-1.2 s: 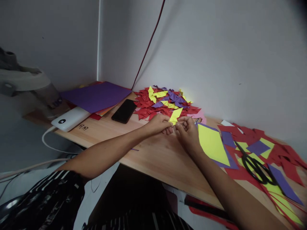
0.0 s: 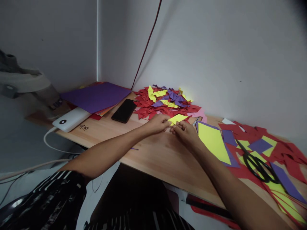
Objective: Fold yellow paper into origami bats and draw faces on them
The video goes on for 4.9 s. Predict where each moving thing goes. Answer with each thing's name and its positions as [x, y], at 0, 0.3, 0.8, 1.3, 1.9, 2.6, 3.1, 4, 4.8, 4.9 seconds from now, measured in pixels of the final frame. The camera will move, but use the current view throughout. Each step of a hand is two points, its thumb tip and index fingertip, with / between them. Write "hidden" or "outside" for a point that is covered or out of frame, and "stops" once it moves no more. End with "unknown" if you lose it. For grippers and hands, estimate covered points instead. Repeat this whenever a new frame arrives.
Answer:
left hand: [171, 123]/[168, 128] [170, 124]/[167, 128] [169, 125]/[167, 128] [169, 126]/[166, 129] [173, 125]/[169, 123] stops

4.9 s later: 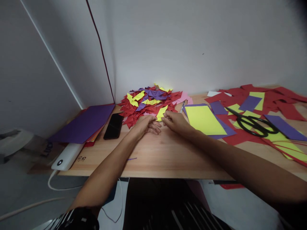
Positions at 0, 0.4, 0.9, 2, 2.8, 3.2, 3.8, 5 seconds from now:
left hand: [159, 118]/[158, 121] [161, 122]/[158, 123] [159, 125]/[158, 125] [161, 125]/[160, 128] [155, 125]/[154, 124] [157, 122]/[155, 121] [156, 126]/[156, 127] [158, 125]/[157, 125]

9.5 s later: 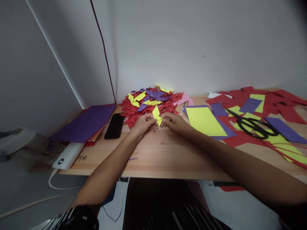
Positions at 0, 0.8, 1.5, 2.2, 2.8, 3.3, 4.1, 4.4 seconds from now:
folded yellow origami bat: [157, 116] [151, 113] [153, 114] [152, 113] [160, 122] [156, 122] [158, 117] [160, 117]
left hand: [159, 120]/[154, 121] [153, 116]/[151, 117] [156, 119]/[155, 117] [154, 118]/[154, 115] [159, 122]/[157, 121] [157, 119]/[157, 119] stops
right hand: [163, 121]/[161, 122] [162, 118]/[164, 121] [162, 120]/[165, 122] [164, 116]/[167, 120] [161, 123]/[166, 124] [162, 125]/[159, 118] stops

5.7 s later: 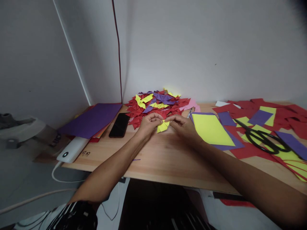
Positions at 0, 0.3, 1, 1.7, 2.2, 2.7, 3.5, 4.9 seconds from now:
folded yellow origami bat: [163, 127] [164, 127] [165, 128] [165, 126] [167, 121] [163, 119] [165, 120] [166, 121]
left hand: [164, 122]/[163, 119] [166, 121]/[164, 122] [166, 124]/[165, 127] [164, 124]/[162, 126] [163, 119]/[162, 122] [165, 122]/[167, 126] [167, 121]/[169, 126] [164, 124]/[168, 129]
right hand: [171, 122]/[166, 121] [172, 122]/[166, 123] [168, 123]/[169, 125] [170, 124]/[167, 125] [172, 119]/[173, 120] [172, 121]/[169, 121] [170, 121]/[166, 121] [168, 123]/[166, 124]

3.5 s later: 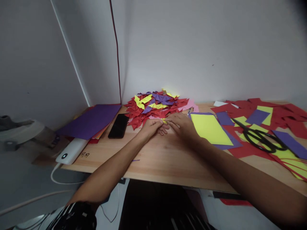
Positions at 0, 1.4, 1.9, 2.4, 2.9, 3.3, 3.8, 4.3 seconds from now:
left hand: [166, 121]/[168, 126] [163, 125]/[167, 129] [165, 125]/[167, 130] [167, 125]/[167, 130] [164, 126]/[166, 130] [164, 126]/[165, 130] [164, 125]/[161, 131] [163, 125]/[160, 131]
right hand: [169, 122]/[165, 122] [167, 124]/[165, 124] [168, 123]/[166, 125] [167, 122]/[168, 123] [168, 122]/[170, 119] [167, 123]/[169, 126] [166, 125]/[169, 129] [168, 125]/[169, 129]

